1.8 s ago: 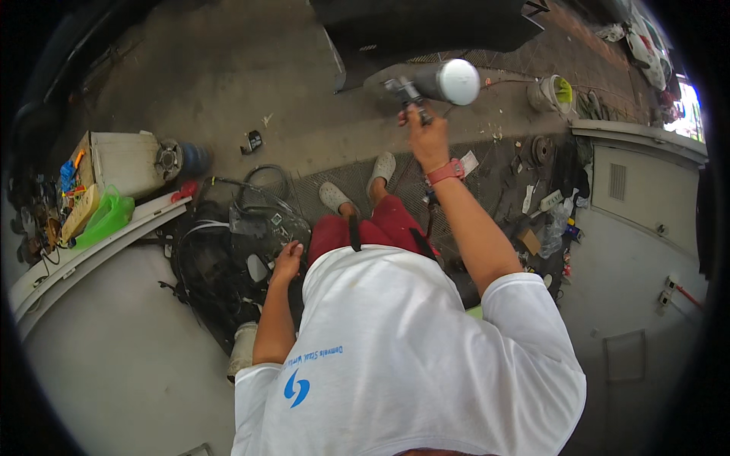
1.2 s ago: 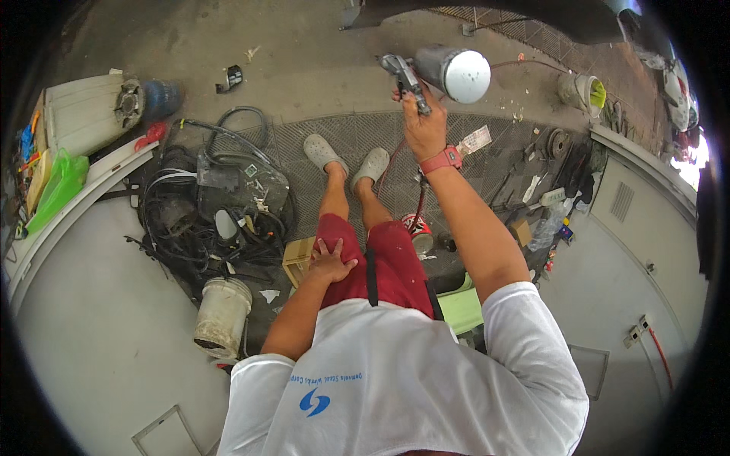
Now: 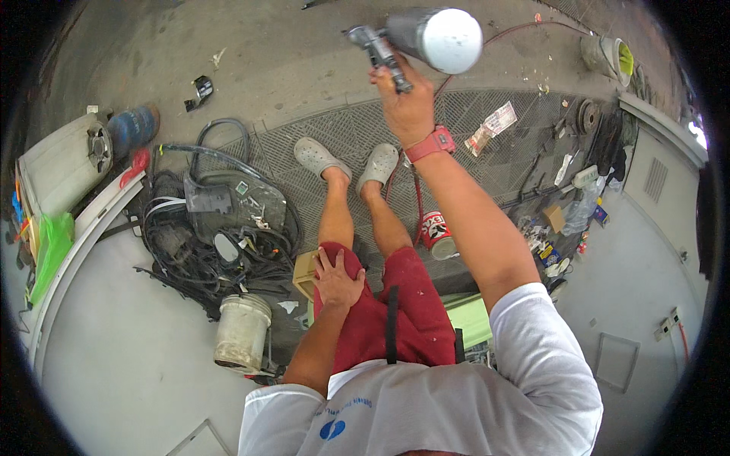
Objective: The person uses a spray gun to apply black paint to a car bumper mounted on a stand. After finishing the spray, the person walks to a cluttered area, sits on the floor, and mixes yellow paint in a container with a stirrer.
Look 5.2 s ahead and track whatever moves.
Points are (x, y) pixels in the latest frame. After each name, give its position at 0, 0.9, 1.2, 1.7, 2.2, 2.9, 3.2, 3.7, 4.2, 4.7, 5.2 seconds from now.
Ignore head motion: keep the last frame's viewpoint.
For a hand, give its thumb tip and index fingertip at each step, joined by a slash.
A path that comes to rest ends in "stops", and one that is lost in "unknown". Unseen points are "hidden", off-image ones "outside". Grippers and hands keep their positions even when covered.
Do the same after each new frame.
metal spray gun with paint cup: (408, 43) (385, 37) (377, 45) (424, 49) (426, 40) (558, 61) (611, 75) (541, 51) (472, 12) (677, 98) (656, 57)
red air hose: (502, 33) (462, 50) (462, 50) (491, 35) (498, 25) (572, 13) (582, 46) (569, 25) (546, 19) (636, 65) (621, 135)
left hand: (361, 272)/(337, 250) (361, 272)/(339, 250) (362, 272)/(341, 251) (354, 265)/(333, 243) (376, 253)/(353, 233) (416, 252)/(395, 231) (416, 250)/(397, 233) (417, 250)/(399, 233) (422, 252)/(405, 239) (413, 245)/(393, 231) (383, 264)/(363, 250)
right hand: (379, 67)/(384, 50) (360, 58)/(368, 39) (354, 67)/(365, 62) (412, 77)/(414, 63) (443, 62)/(444, 49) (548, 53)/(534, 33) (596, 72)/(601, 57) (542, 62)/(530, 40) (486, 48)/(476, 32) (673, 103)/(659, 91) (653, 83)/(631, 66)

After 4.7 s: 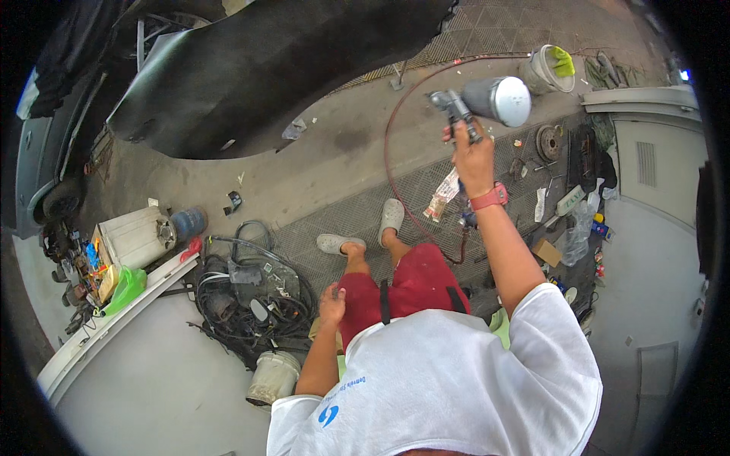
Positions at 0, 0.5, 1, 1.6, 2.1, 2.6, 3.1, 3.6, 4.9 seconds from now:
metal spray gun with paint cup: (474, 106) (381, 124) (261, 159) (516, 66) (393, 68) (190, 172) (356, 32) outside outside
red air hose: (388, 137) (364, 201) (333, 144) (340, 190) (310, 212) (275, 175) (282, 219) (306, 200) (260, 236)
left hand: (343, 290)/(334, 284) (322, 300)/(316, 294) (295, 308)/(291, 303) (289, 287)/(286, 280) (290, 293)/(288, 288) (286, 288)/(283, 282) (287, 294)/(286, 289) (288, 272)/(286, 266) (292, 285)/(290, 280)
right hand: (457, 121)/(450, 121) (365, 156)/(370, 148) (255, 187)/(263, 177) (489, 70)/(486, 83) (371, 98)/(375, 110) (187, 205)/(202, 190) (336, 71)/(355, 80) outside/(468, 11) (234, 16)/(279, 25)

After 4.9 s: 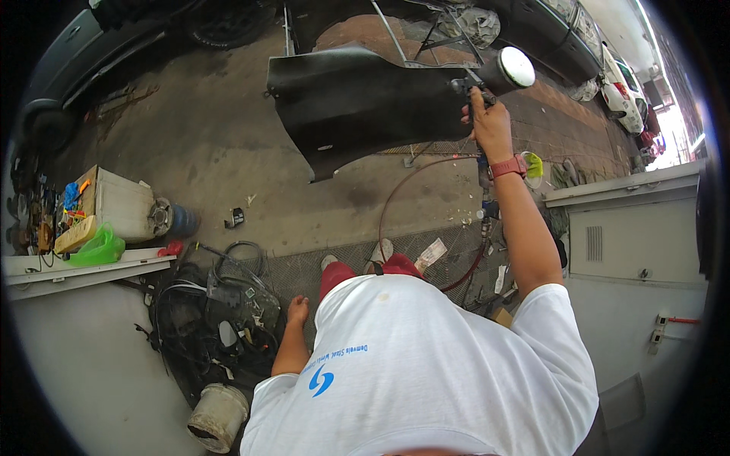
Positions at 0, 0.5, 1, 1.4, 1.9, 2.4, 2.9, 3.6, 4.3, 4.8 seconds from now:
metal spray gun with paint cup: (488, 82) (349, 70) (350, 23) (340, 6) (424, 10) (521, 43) (555, 73) (523, 97) (524, 148) (514, 157)
red air hose: (383, 207) (376, 219) (358, 227) (410, 264) (425, 272) (465, 260) (493, 241) (531, 251) (479, 177) (472, 181)
left hand: (307, 298)/(300, 296) (303, 289)/(297, 287) (305, 314)/(300, 312) (301, 296)/(295, 293) (302, 306)/(298, 304) (310, 291)/(304, 288) (338, 293)/(329, 290) (343, 259)/(333, 255) (329, 284)/(320, 279) (336, 262)/(326, 254)
right hand: (469, 89)/(466, 100) (333, 97)/(336, 96) (333, 36)/(337, 54) (347, 12)/outside (407, 2)/(412, 24) (507, 40)/(505, 58) (543, 71)/(543, 89) (521, 97)/(511, 105) (518, 156)/(515, 152) (506, 164)/(506, 160)

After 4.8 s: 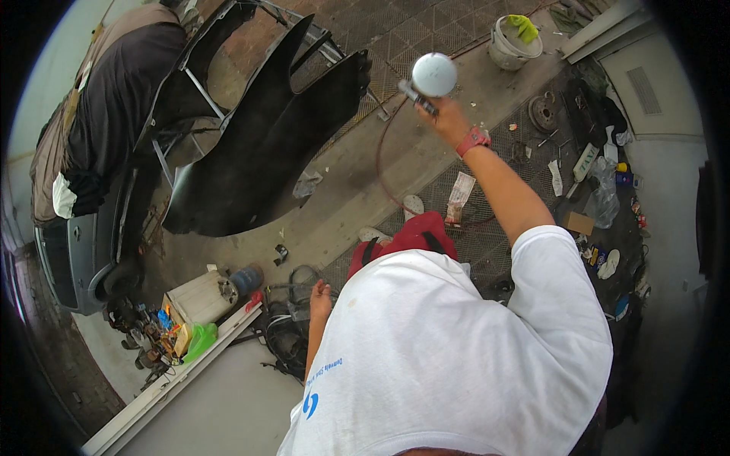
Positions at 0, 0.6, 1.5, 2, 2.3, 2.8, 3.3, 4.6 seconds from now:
metal spray gun with paint cup: (425, 85) (355, 164) (215, 218) (234, 166) (180, 231) (169, 226) (225, 250) (254, 265)
red air hose: (380, 165) (340, 223) (268, 296) (287, 289) (256, 311) (256, 311) (262, 304) (258, 238)
left hand: (327, 286)/(322, 280) (334, 304)/(329, 300) (307, 334)/(308, 330) (299, 321)/(299, 316) (304, 325)/(304, 321) (305, 318)/(306, 313) stops
right hand: (417, 108)/(419, 97) (348, 196)/(347, 173) (216, 235)/(235, 225) (228, 182)/(260, 173) (182, 244)/(204, 235) (171, 238)/(190, 224) (230, 265)/(243, 261) (257, 284)/(255, 269)

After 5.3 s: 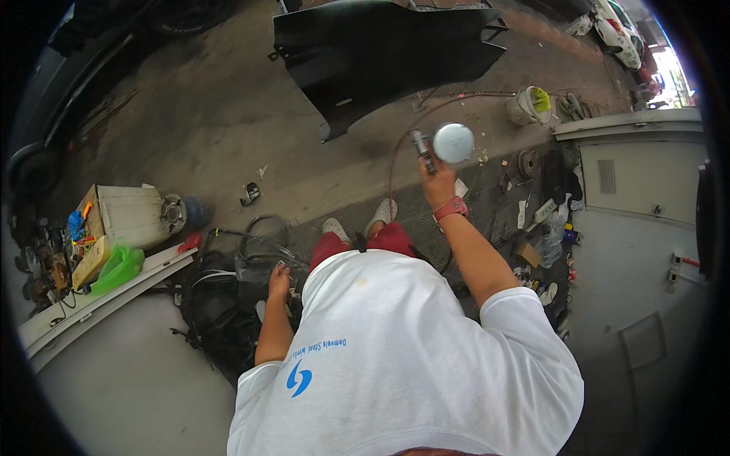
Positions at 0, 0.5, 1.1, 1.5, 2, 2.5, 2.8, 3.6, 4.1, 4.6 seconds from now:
metal spray gun with paint cup: (439, 146) (367, 160) (456, 154) (495, 134) (520, 121) (582, 158) (583, 113) outside outside outside
red air hose: (394, 160) (407, 134) (447, 123) (470, 139) (551, 99) (537, 79) (544, 54) (548, 34) (556, 19) outside
left hand: (288, 267)/(284, 263) (268, 283)/(263, 279) (286, 251)/(281, 244) (306, 241)/(299, 233) (338, 214)/(331, 207) (466, 135)/(459, 128) (552, 103)/(545, 108) outside/(519, 3) outside outside
right hand: (421, 156)/(427, 145) (364, 180)/(369, 170) (440, 167)/(445, 153) (479, 140)/(484, 128) (513, 134)/(506, 126) (571, 159)/(572, 153) (574, 111)/(576, 109) (549, 42)/(542, 42) (534, 7)/(531, 10) outside

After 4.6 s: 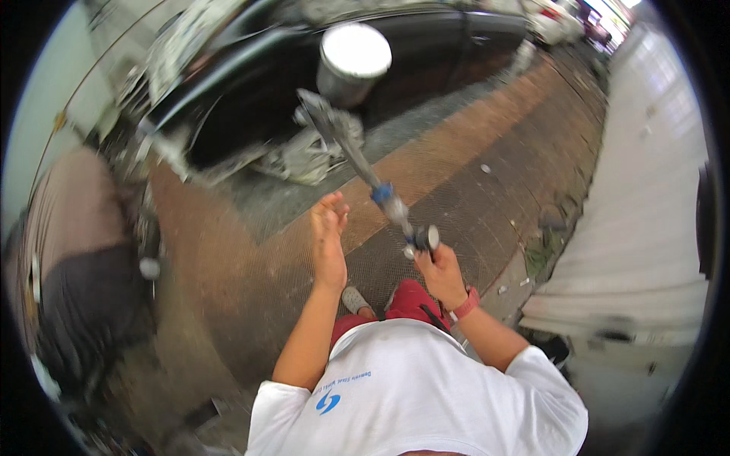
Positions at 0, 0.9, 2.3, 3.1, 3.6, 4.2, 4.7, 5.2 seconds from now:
metal spray gun with paint cup: (340, 105) (639, 61) (613, 89) (572, 48) (577, 48) (580, 41) stops
red air hose: (447, 319) (596, 123) (572, 82) (570, 61) (579, 61) (584, 54) stops
left hand: (336, 215)/(351, 199) (526, 174)/(513, 199) (563, 65)/(561, 63) (573, 54)/(569, 55) (580, 53)/(576, 54) (583, 46)/(581, 47) stops
right hand: (416, 249)/(409, 249) (643, 52)/(637, 55) (600, 102)/(600, 104) (580, 73)/(579, 75) (588, 74)/(586, 75) (593, 63)/(592, 65) stops

